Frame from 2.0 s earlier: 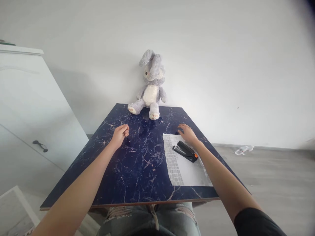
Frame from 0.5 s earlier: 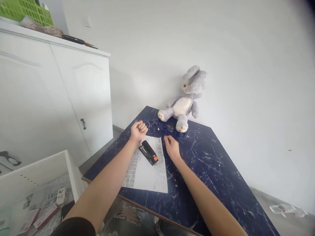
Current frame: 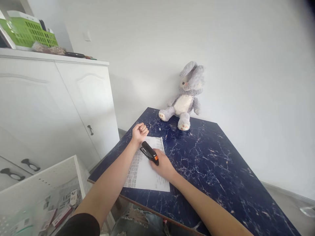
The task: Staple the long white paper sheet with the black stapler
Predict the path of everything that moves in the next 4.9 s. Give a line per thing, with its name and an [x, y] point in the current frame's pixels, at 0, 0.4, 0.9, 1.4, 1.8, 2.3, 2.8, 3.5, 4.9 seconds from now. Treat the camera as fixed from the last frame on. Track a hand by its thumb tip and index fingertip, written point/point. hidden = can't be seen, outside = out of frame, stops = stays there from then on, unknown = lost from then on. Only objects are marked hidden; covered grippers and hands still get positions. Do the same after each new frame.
black stapler with orange button: [150, 153] [151, 152] [151, 152] [151, 152] [150, 152] [151, 152] [153, 153] [173, 157] [173, 156]
left hand: [143, 123]/[140, 129] [142, 123]/[139, 128] [142, 122]/[140, 129] [141, 121]/[140, 128] [144, 124]/[139, 127] [144, 123]/[137, 129] [147, 128]/[140, 128] [165, 132]/[171, 143] [161, 128]/[171, 138]
right hand: [153, 161]/[150, 152] [153, 159]/[153, 148] [153, 160]/[152, 153] [153, 159]/[152, 154] [154, 158]/[152, 154] [154, 162]/[152, 155] [157, 162]/[154, 157] [183, 158]/[174, 154] [175, 162]/[173, 153]

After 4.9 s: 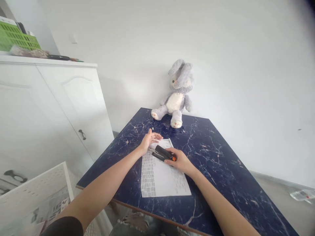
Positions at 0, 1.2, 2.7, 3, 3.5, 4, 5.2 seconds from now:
black stapler with orange button: [165, 155] [168, 152] [173, 158] [173, 158] [172, 156] stops
left hand: [151, 128]/[161, 137] [153, 130]/[155, 132] [153, 131]/[156, 131] [148, 133]/[152, 132] [160, 139]/[158, 136] [166, 151]/[167, 145] [162, 152]/[165, 148]
right hand: [166, 161]/[164, 151] [169, 155]/[170, 151] [208, 143]/[206, 141] [203, 141]/[200, 142] [171, 158]/[172, 154] [172, 158]/[172, 156] [173, 156]/[174, 155]

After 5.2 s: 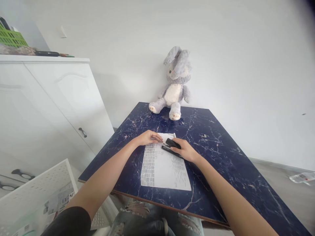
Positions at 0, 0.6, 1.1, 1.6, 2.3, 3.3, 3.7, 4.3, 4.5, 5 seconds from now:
black stapler with orange button: [172, 146] [181, 139] [186, 137] [173, 144] [181, 147] [181, 147] [181, 147] [184, 149] [195, 151] [208, 152]
long white paper sheet: [164, 162] [164, 162] [163, 160] [170, 161] [170, 161] [170, 161] [170, 161] [170, 163] [181, 164] [196, 167]
left hand: [160, 143]/[163, 140] [167, 138]/[167, 139] [169, 149]/[170, 140] [157, 131]/[159, 133] [158, 133]/[159, 134] stops
right hand: [171, 147]/[171, 146] [182, 137]/[183, 139] [185, 138]/[188, 139] [171, 142]/[174, 142] [197, 133]/[197, 136] [206, 136]/[205, 134] [201, 134]/[200, 131] [179, 144]/[175, 139] [191, 146]/[185, 141] [208, 132]/[203, 129]

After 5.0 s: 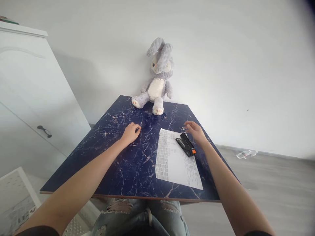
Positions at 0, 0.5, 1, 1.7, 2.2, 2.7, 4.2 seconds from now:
black stapler with orange button: [186, 144] [170, 143] [131, 137] [130, 136] [128, 133] [129, 136] [133, 136]
long white paper sheet: [176, 159] [160, 158] [118, 156] stops
left hand: [139, 130]/[141, 131] [119, 112]/[116, 120] [101, 111]/[98, 119] [123, 117]/[115, 123] [125, 118]/[118, 124] [125, 117]/[119, 124] [119, 115]/[117, 121]
right hand: [186, 126]/[183, 124] [164, 130]/[163, 125] [128, 125]/[127, 120] [167, 122]/[169, 119] [126, 137]/[125, 133] [129, 129]/[127, 130] [135, 142]/[131, 133]

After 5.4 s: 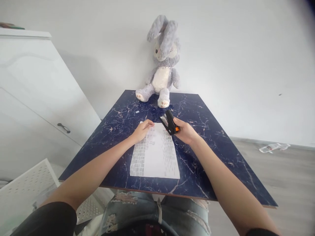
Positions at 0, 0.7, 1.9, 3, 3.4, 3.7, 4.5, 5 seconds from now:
black stapler with orange button: [170, 123] [161, 132] [158, 128] [158, 131] [158, 132] [154, 131] [155, 135] [156, 134]
left hand: [153, 126]/[154, 125] [142, 117]/[145, 118] [143, 117]/[145, 119] [152, 129]/[154, 130] [151, 128]/[152, 130] [134, 115]/[138, 121] [135, 117]/[135, 117] [139, 115]/[138, 116]
right hand: [173, 118]/[167, 118] [166, 134]/[157, 128] [158, 132]/[157, 123] [161, 127]/[156, 123] [162, 126]/[159, 124] [190, 113]/[191, 115] [158, 140]/[156, 133] [159, 139]/[158, 135]

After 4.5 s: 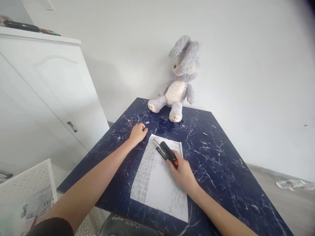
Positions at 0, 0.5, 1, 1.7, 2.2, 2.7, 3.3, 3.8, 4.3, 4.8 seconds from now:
black stapler with orange button: [167, 154] [169, 153] [171, 150] [173, 151] [172, 151] [173, 151] [174, 149] [171, 152] stops
small silver staple strip: [147, 123] [151, 125] [156, 129] hidden hidden hidden hidden hidden hidden hidden
left hand: [146, 128]/[146, 128] [150, 126]/[150, 127] [155, 129]/[157, 128] [159, 144]/[163, 143] [159, 145]/[161, 145] [156, 145]/[159, 144] [155, 144]/[157, 143] [164, 150]/[163, 149] stops
right hand: [170, 160]/[168, 150] [172, 160]/[170, 153] [174, 156]/[171, 151] [176, 156]/[174, 150] [176, 155]/[174, 150] [177, 156]/[174, 150] [179, 153]/[176, 149] [177, 156]/[174, 151] stops

